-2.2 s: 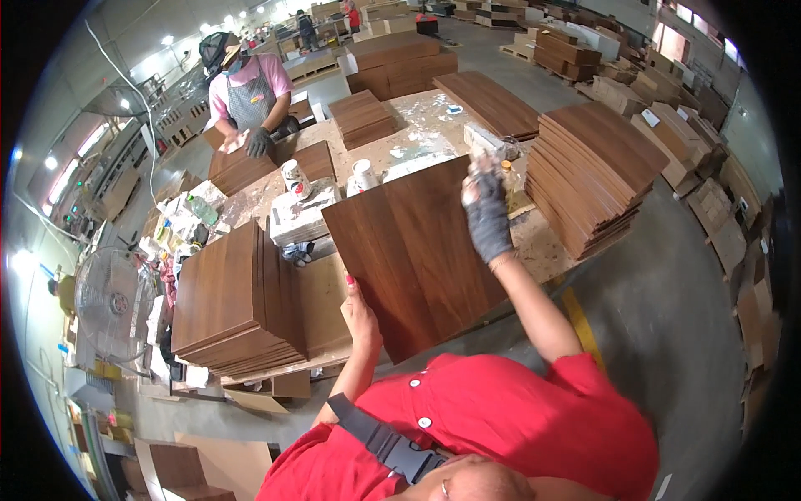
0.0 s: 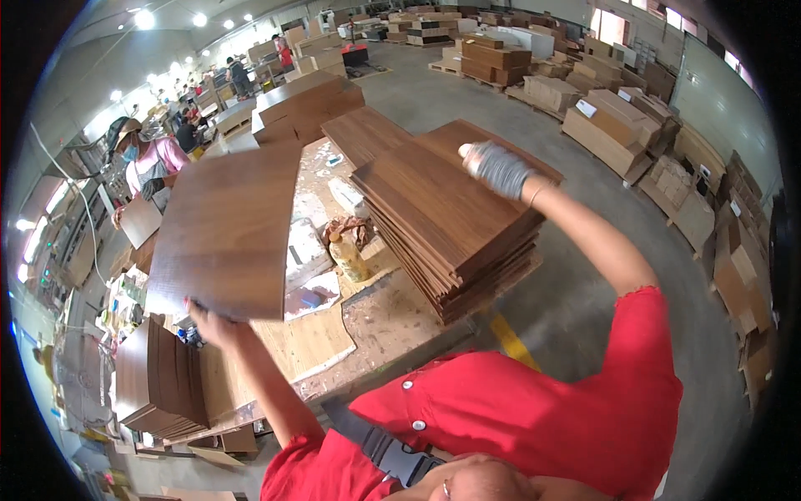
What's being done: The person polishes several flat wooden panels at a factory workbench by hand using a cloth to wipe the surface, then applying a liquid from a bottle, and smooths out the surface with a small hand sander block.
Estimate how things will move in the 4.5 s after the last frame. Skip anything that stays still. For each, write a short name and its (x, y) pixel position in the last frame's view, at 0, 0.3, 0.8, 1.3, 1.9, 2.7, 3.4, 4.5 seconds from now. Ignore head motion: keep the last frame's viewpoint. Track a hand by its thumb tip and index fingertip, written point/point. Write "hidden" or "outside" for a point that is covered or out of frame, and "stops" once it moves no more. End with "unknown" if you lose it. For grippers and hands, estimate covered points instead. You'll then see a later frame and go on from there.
brown wooden panel: (228, 232) (171, 327) (216, 249) (408, 173) (456, 176) (443, 180) stops
stained white cloth: (468, 154) (441, 152) (455, 173) (573, 180) (605, 203) (469, 138) (383, 155) (383, 194)
left hand: (203, 290)/(189, 286) (165, 390)/(157, 388) (176, 333)/(163, 316) (327, 190)/(340, 183) (397, 179)/(409, 190) (499, 268)/(468, 217) (477, 248)/(469, 234) (473, 246)/(467, 236)
right hand: (472, 162)/(470, 163) (455, 169)/(456, 166) (464, 200)/(446, 190) (573, 186)/(570, 180) (616, 198)/(613, 188) (468, 152)/(468, 154) (395, 160)/(383, 161) (404, 200)/(387, 193)

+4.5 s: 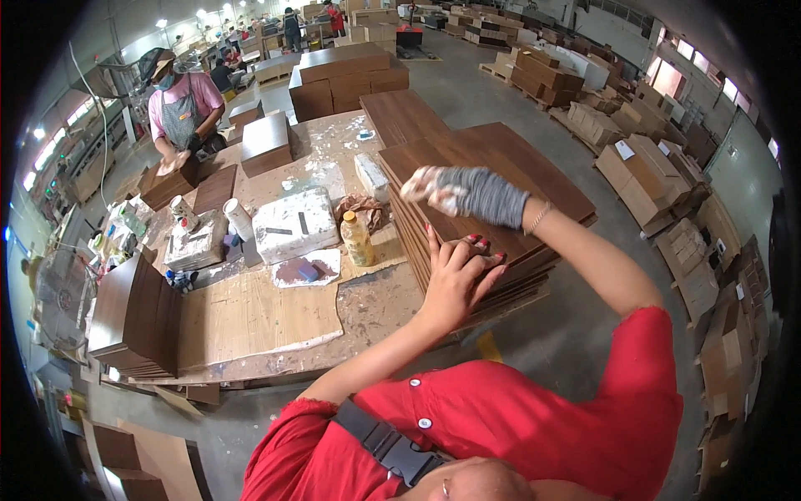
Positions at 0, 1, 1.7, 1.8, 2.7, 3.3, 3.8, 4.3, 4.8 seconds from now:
stained white cloth: (419, 188) (522, 125) (501, 135) (443, 153) (531, 145) (512, 128) (536, 184) (458, 229) (511, 180)
left hand: (497, 269)/(494, 258) (510, 278)/(505, 268) (506, 277)/(506, 268) (489, 275)/(490, 265) (477, 222)/(482, 199) (482, 212)/(483, 201) (431, 220)/(416, 184) (223, 312)/(247, 294) (140, 397)/(152, 378)
right hand: (441, 201)/(423, 188) (516, 128)/(517, 130) (491, 146)/(477, 140) (455, 168)/(436, 160) (532, 151)/(526, 154) (511, 130)/(504, 122) (543, 199)/(532, 185) (470, 247)/(462, 227) (503, 185)/(507, 176)

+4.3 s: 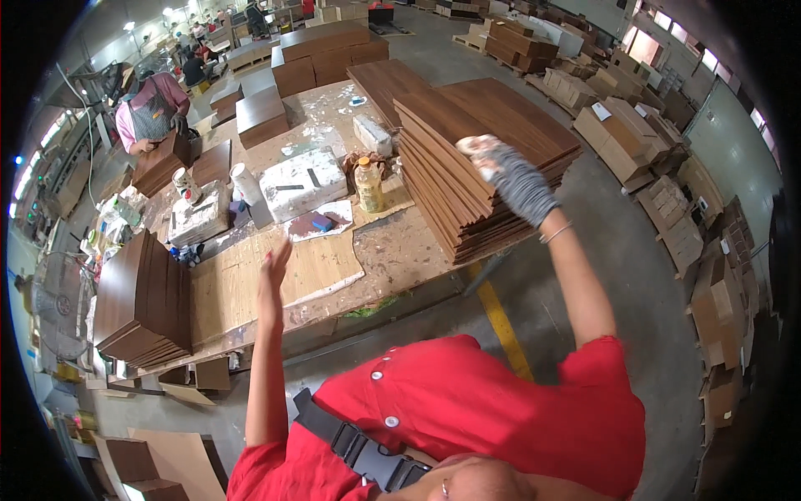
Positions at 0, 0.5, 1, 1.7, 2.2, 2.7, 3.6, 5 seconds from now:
brown wooden panel: (119, 288) (119, 288) (119, 288) (119, 288) (119, 288) (122, 286) (127, 291) (151, 280)
stained white cloth: (476, 150) (507, 121) (286, 283) (247, 264) (302, 238) (377, 158) (385, 164) (386, 221)
plastic bottle of yellow liquid: (369, 184) (369, 184) (369, 184) (369, 184) (369, 184) (370, 188) (382, 193) (397, 189)
left hand: (250, 259)/(273, 240) (160, 376)/(172, 352) (245, 314)/(272, 308) (231, 251)/(253, 253) (180, 261)/(191, 257) (147, 295)/(132, 283) (120, 305)/(123, 313) (167, 328)/(171, 323)
right hand: (488, 164)/(478, 150) (501, 125)/(502, 119) (296, 290)/(290, 275) (256, 279)/(248, 260) (311, 232)/(308, 233) (376, 161)/(379, 151) (388, 171)/(389, 156) (388, 201)/(387, 200)

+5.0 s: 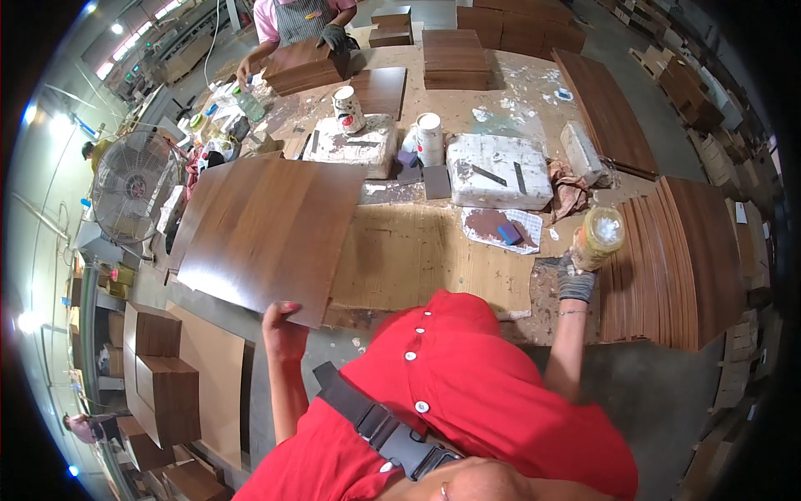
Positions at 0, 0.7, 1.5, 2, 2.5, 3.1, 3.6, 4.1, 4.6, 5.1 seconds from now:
brown wooden panel: (275, 235) (387, 258) (400, 266) stops
stained white cloth: (569, 263) (630, 230) (609, 212) (596, 203) (596, 189) (417, 198) (425, 283) (351, 294) (389, 290) (372, 287)
plastic bottle of yellow liquid: (597, 239) (586, 221) (586, 211) (580, 231) (579, 221) stops
left hand: (285, 304)/(292, 301) (402, 315)/(411, 307) (437, 313)/(442, 313) (449, 317)/(465, 330) (426, 318)/(440, 326) (341, 316)/(335, 309) (321, 318)/(324, 315) (302, 295)/(318, 299) (341, 297)/(350, 285) (361, 278)/(353, 255)
right hand: (582, 245)/(579, 242) (633, 222)/(622, 213) (611, 210)/(607, 205) (585, 204)/(594, 193) (593, 197)/(599, 185) (410, 209)/(411, 195) (426, 296)/(415, 280) (347, 311)/(341, 296) (385, 301)/(382, 287) (379, 301)/(383, 284)

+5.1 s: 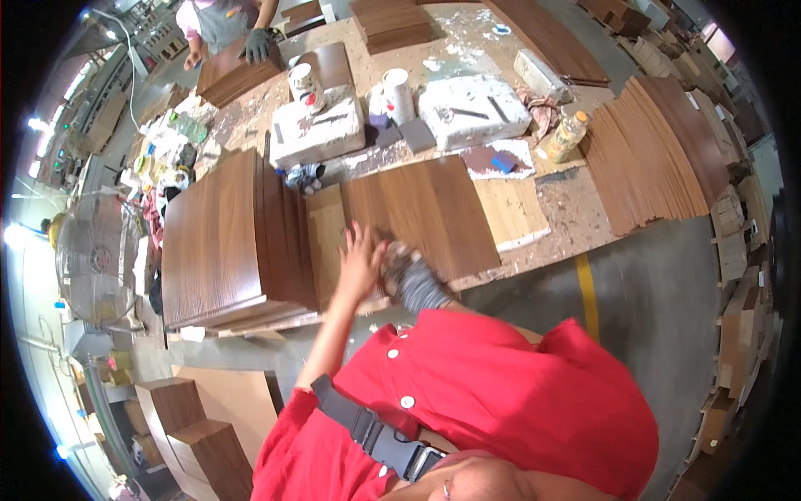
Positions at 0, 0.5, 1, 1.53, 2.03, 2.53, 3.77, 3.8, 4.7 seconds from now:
stained white cloth: (392, 257) (391, 192) (414, 194) (355, 204) (393, 240) (472, 254) (505, 290) (508, 294) (367, 181)
left hand: (383, 248)/(365, 228) (390, 264)/(379, 243) (399, 284)/(388, 260) (372, 303)/(365, 286) (320, 331)/(328, 317) (378, 241)/(373, 223) (394, 240)/(378, 218) (394, 240)/(377, 218) (401, 301)/(370, 278)
right hand: (404, 269)/(401, 250) (395, 207)/(386, 192) (424, 209)/(414, 195) (361, 219)/(348, 209) (405, 265)/(386, 245) (474, 275)/(465, 259) (511, 302)/(507, 284) (517, 309)/(512, 291) (365, 197)/(363, 180)

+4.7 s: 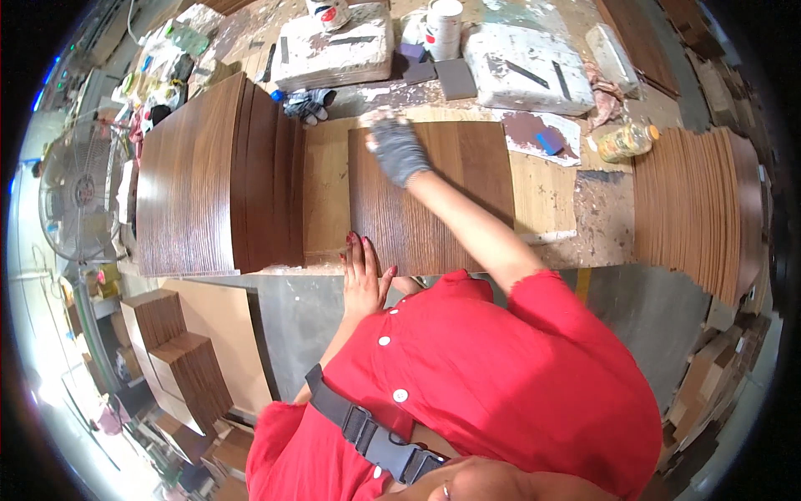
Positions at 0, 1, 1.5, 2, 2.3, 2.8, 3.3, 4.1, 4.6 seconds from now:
stained white cloth: (378, 123) (458, 188) (567, 242) (601, 185) (577, 179) (594, 189) (609, 201) (591, 174) (594, 162)
left hand: (393, 269)/(362, 239) (351, 255)/(357, 229) (410, 375)/(444, 354) outside outside (584, 428)/(609, 421) (336, 421)/(386, 371) (342, 317)/(347, 293) (368, 295)/(372, 289)
right hand: (373, 141)/(373, 121) (447, 209)/(450, 185) (562, 258)/(566, 239) (598, 202)/(608, 189) (592, 195)/(605, 184) (580, 188)/(595, 179) (601, 212)/(615, 204) (592, 181)/(602, 169) (575, 169)/(597, 158)

